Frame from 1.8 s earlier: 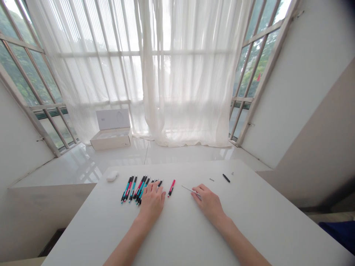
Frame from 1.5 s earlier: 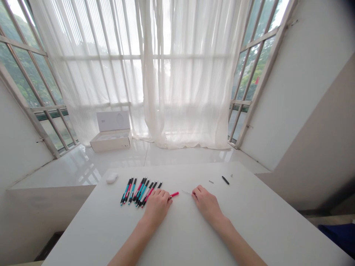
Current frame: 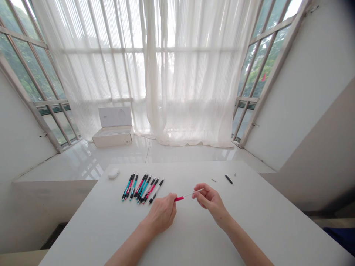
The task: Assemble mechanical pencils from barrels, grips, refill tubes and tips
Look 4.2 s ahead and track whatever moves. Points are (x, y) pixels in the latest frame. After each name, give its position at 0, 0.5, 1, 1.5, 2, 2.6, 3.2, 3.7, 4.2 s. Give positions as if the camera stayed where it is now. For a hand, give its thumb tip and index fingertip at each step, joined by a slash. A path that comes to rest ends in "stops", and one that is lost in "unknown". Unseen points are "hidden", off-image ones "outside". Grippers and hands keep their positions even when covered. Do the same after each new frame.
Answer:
pink pen barrel: (175, 200) (176, 202) (175, 203) (172, 205) (167, 199) (168, 200) (172, 203) (171, 202) (169, 200)
thin refill tube: (194, 194) (187, 200) (183, 203) (186, 203) (179, 196) (180, 197) (181, 202) (180, 200) (177, 197)
small metal spring: (214, 180) (214, 180) (214, 180) (208, 181) (204, 181) (185, 196) (181, 202) (182, 200) (179, 197)
black pen grip: (229, 179) (229, 179) (229, 179) (229, 179) (229, 179) (229, 179) (229, 179) (227, 178) (192, 192)
right hand: (194, 193)/(193, 192) (189, 200)/(189, 202) (185, 204)/(185, 206) (204, 183)/(204, 182) (206, 182)/(204, 183) (189, 196)/(188, 198) (182, 204)/(181, 206) (229, 178)/(232, 177) (194, 193)/(192, 193)

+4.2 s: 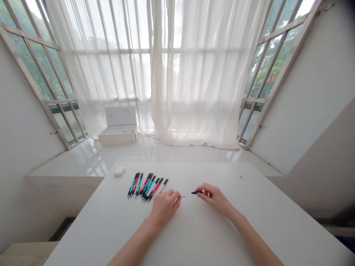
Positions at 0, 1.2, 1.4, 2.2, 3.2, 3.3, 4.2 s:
black pen grip: (197, 192) (188, 201) (188, 201) (187, 201) (186, 201) (186, 201) (182, 199)
silver cone pen tip: (241, 177) (241, 177) (241, 177) (241, 177) (241, 177) (241, 177) (231, 175)
left hand: (178, 198)/(179, 200) (182, 205)/(186, 203) (182, 205)/(184, 205) (181, 204)/(182, 205) (182, 205)/(181, 204) (182, 206)/(182, 204) (180, 203)/(180, 203)
right hand: (198, 193)/(196, 193) (189, 203)/(188, 204) (188, 202)/(188, 204) (190, 201)/(190, 208) (190, 204)/(189, 207) (189, 204)/(189, 208) (228, 175)/(228, 178)

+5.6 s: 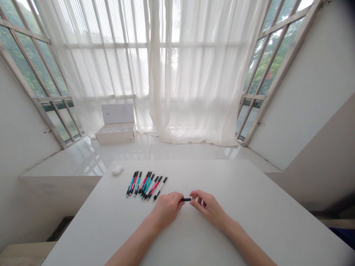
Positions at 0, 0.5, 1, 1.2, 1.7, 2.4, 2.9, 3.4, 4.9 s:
pink pen barrel: (179, 200) (180, 200) (181, 204) (182, 205) (182, 202) (184, 200) (184, 200) (165, 191) (163, 190)
teal pen barrel: (131, 184) (131, 184) (131, 184) (131, 184) (131, 184) (131, 184) (131, 184) (131, 184) (181, 202)
left hand: (182, 203)/(183, 203) (182, 203)/(183, 203) (182, 205)/(183, 207) (183, 206)/(183, 208) (183, 204)/(185, 206) (181, 201)/(183, 204) (183, 202)/(183, 204) (165, 195)/(169, 194) (178, 203)/(181, 205)
right hand: (192, 200)/(191, 203) (193, 201)/(192, 202) (194, 203)/(194, 208) (193, 202)/(198, 213) (194, 199)/(196, 208) (198, 197)/(199, 205) (198, 195)/(206, 206) (199, 191)/(204, 203) (194, 196)/(199, 208)

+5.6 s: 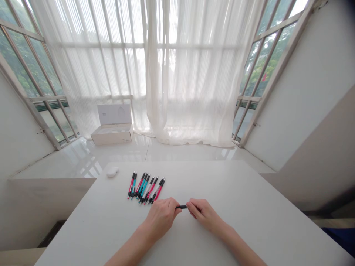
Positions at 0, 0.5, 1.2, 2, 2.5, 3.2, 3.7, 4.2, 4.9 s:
teal pen barrel: (175, 208) (175, 208) (172, 205) (173, 206) (172, 208) (172, 205) hidden hidden (169, 203)
silver cone pen tip: hidden hidden (224, 185) (239, 176) stops
black pen grip: (183, 207) (183, 207) (183, 206) (183, 204) (180, 206) (181, 202) (189, 206) (193, 202) (187, 194)
left hand: (179, 208)/(177, 210) (178, 208)/(179, 209) (173, 208)/(183, 201) (177, 207)/(182, 206) (178, 209)/(179, 208) (177, 207)/(179, 207) unknown
right hand: (186, 204)/(195, 217) (187, 204)/(189, 214) (225, 189)/(223, 189) (213, 182)/(211, 183) (185, 207)/(186, 211) (185, 207)/(183, 205) (182, 207)/(182, 202) (187, 205)/(186, 198) (191, 193)/(190, 192)

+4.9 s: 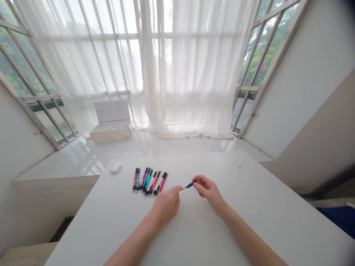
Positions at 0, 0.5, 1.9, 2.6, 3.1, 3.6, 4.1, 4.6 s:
teal pen barrel: (173, 194) (175, 197) (174, 201) (174, 195) (173, 195) (173, 191) (172, 192) (183, 190)
black pen grip: (190, 185) (204, 174) (230, 168) stops
small metal spring: (183, 188) (184, 193) (186, 199) (214, 167) stops
thin refill tube: hidden hidden hidden (187, 190) (181, 186) (202, 169) (201, 171) (205, 175)
left hand: (178, 195)/(183, 189) (181, 196)/(180, 201) (182, 199)/(178, 204) (178, 196)/(184, 193) (178, 192)/(179, 193) (176, 191)/(179, 188) (175, 193)/(184, 187) (181, 198)/(181, 196)
right hand: (193, 183)/(193, 182) (207, 174)/(205, 173) (190, 197)/(190, 202) (216, 167)/(215, 169) (180, 187)/(178, 191) (205, 167)/(207, 172) (198, 171)/(199, 174) (185, 186)/(186, 190)

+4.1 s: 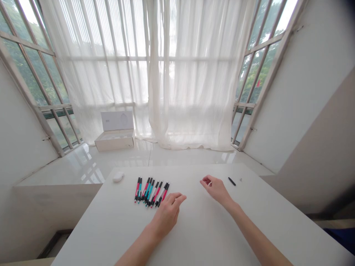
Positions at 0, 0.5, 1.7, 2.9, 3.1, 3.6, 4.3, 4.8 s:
pink pen barrel: (164, 194) (164, 194) (164, 193) (180, 204) (180, 206) (179, 206) (176, 207) (177, 210)
teal pen barrel: (175, 202) (185, 202) (184, 186) stops
silver cone pen tip: hidden hidden hidden hidden hidden hidden (195, 191) (248, 184)
left hand: (177, 205)/(186, 199) (184, 209)/(183, 208) (164, 196)/(162, 197) (180, 204)/(180, 209) (180, 205)/(179, 211) (183, 208)/(184, 206) (182, 207)/(184, 206) (182, 209)/(184, 210)
right hand: (200, 183)/(201, 186) (187, 197)/(188, 202) (184, 185)/(183, 185) (190, 195)/(198, 209) (190, 197)/(199, 210) (188, 202)/(190, 209) (197, 193)/(194, 194) (250, 186)/(248, 187)

